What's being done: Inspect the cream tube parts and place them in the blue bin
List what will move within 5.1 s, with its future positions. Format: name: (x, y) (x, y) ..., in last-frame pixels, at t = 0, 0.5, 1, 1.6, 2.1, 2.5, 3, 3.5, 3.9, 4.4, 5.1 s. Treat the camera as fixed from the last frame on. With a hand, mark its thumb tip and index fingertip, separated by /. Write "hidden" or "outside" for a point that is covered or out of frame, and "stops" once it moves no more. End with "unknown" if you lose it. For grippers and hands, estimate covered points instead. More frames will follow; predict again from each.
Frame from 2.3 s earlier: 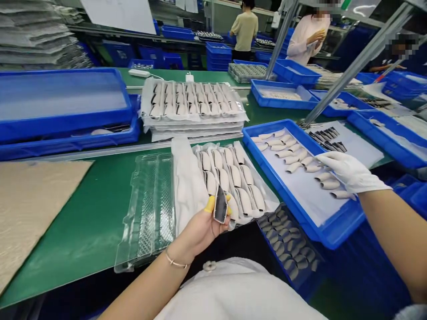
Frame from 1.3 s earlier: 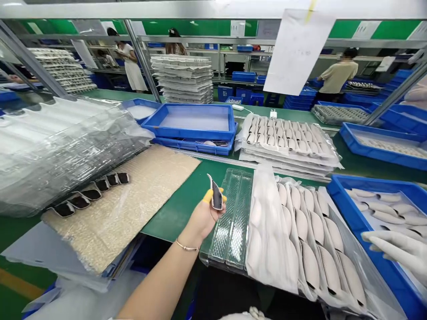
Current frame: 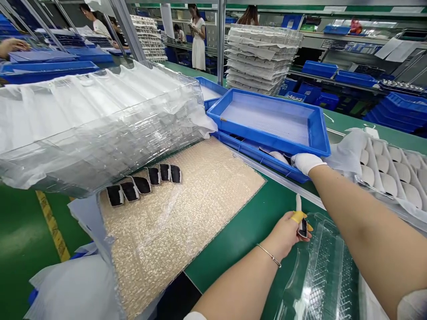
left hand: (304, 212)/(305, 217) (303, 213)/(305, 217) (302, 213)/(305, 217) (301, 212)/(305, 216) (305, 211)/(305, 216) (314, 222)/(312, 223) unknown

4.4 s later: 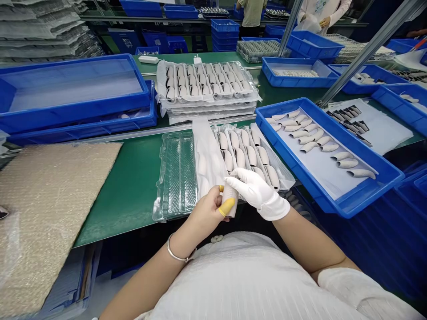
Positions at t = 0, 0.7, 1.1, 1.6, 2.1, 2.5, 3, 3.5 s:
cream tube part: (230, 198) (230, 198) (228, 193) (229, 199) (230, 197) (226, 196) (233, 195) (245, 182)
left hand: (233, 197)/(232, 196) (221, 191)/(237, 196) (225, 186)/(230, 197) (232, 188)/(232, 188) (223, 188)/(238, 197) (218, 187)/(235, 198) (228, 191)/(230, 195) (230, 175)/(229, 171)
right hand: (225, 177)/(233, 185) (235, 173)/(230, 178) (226, 205)/(224, 168) (229, 206)/(220, 182) (227, 221)/(225, 182) (227, 222)/(225, 186) (242, 166)/(237, 169) (246, 167)/(249, 174)

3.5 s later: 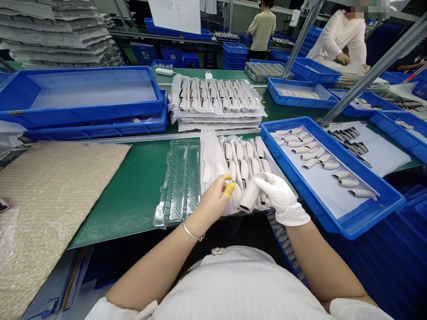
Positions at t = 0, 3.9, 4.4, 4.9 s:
cream tube part: (251, 194) (196, 154) stops
cream tube part: hidden (314, 160) (308, 158) (301, 156)
right hand: (253, 179)/(255, 185) (331, 154)/(332, 157) unknown

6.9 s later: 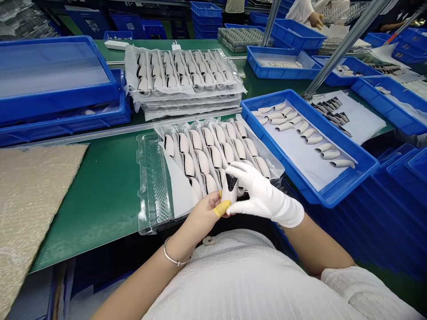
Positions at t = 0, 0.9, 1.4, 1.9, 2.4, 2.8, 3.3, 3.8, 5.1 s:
left hand: (238, 202)/(234, 205) (215, 191)/(230, 195) (224, 196)/(231, 194) (228, 198)/(232, 198) (225, 198)/(231, 196) (230, 197)/(229, 198) (236, 203)/(224, 200) (227, 195)/(238, 203) (216, 187)/(231, 198)
right hand: (228, 210)/(227, 170) (224, 223)/(220, 183) (233, 171)/(234, 160) (230, 174)/(232, 180) (241, 164)/(239, 172) (228, 181)/(232, 181) (227, 183)/(232, 186) (236, 172)/(233, 182) (232, 178)/(225, 181)

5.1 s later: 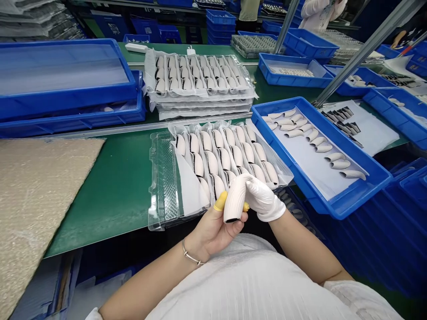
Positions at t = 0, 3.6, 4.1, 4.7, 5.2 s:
cream tube part: (235, 199) (183, 167) stops
cream tube part: hidden (265, 124) (262, 134) (242, 188) (235, 194)

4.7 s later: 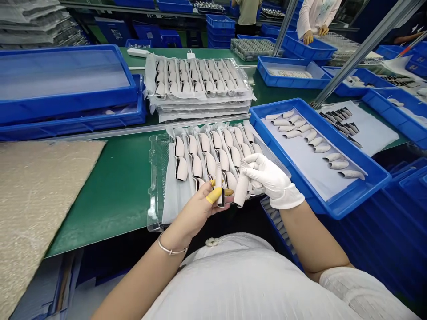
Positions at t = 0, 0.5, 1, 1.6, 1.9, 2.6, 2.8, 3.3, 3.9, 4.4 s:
cream tube part: (240, 189) (233, 195) (233, 196) (234, 198) (232, 197) (228, 199) (227, 196) (230, 194) stops
left hand: (223, 185)/(224, 183) (232, 194)/(236, 191) (236, 194)/(234, 190) (239, 199)/(235, 194) (239, 200)/(233, 192) (219, 191)/(236, 198) (219, 190)/(233, 193) (227, 185)/(230, 192) (230, 188)/(228, 183) (225, 187)/(231, 191)
right hand: (243, 169)/(243, 163) (233, 175)/(239, 176) (234, 176)/(239, 177) (243, 161)/(241, 173) (229, 176)/(241, 188) (231, 173)/(229, 175) (224, 192)/(230, 158) (226, 193)/(235, 155) (219, 216)/(215, 182) (220, 219)/(221, 178)

